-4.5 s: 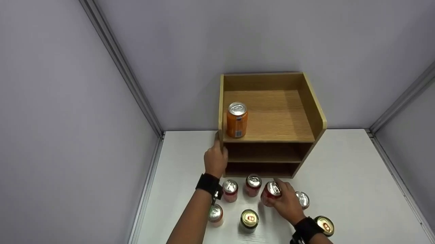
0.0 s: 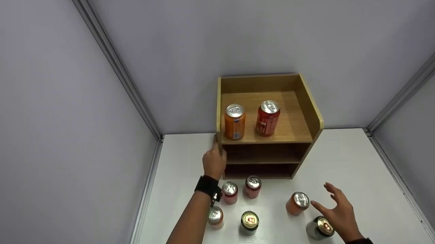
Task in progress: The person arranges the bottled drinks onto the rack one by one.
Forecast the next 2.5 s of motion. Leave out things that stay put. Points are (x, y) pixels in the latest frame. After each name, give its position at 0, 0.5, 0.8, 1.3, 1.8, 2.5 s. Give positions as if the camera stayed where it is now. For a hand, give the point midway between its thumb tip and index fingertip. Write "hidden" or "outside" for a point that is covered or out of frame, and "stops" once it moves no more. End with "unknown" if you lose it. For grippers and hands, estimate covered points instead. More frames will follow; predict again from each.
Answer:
right hand: (317, 191) (321, 211) (322, 214) (322, 220) stops

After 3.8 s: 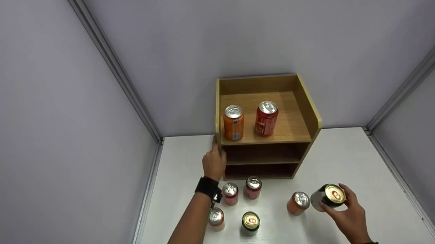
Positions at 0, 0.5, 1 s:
green can with gold top: (327, 198) (330, 187) (329, 169)
right hand: (329, 192) (333, 181) (331, 164)

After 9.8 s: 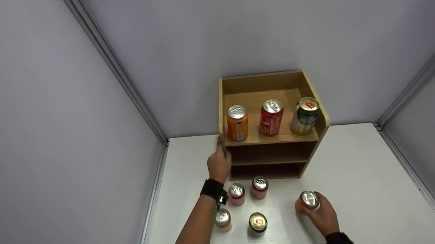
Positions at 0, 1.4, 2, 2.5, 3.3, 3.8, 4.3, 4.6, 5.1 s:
orange soda can: (307, 203) (262, 161) (247, 157) (238, 155) stops
right hand: (308, 199) (263, 155) (247, 151) (237, 145) (241, 146) (251, 149) (258, 162) (262, 174) (265, 191)

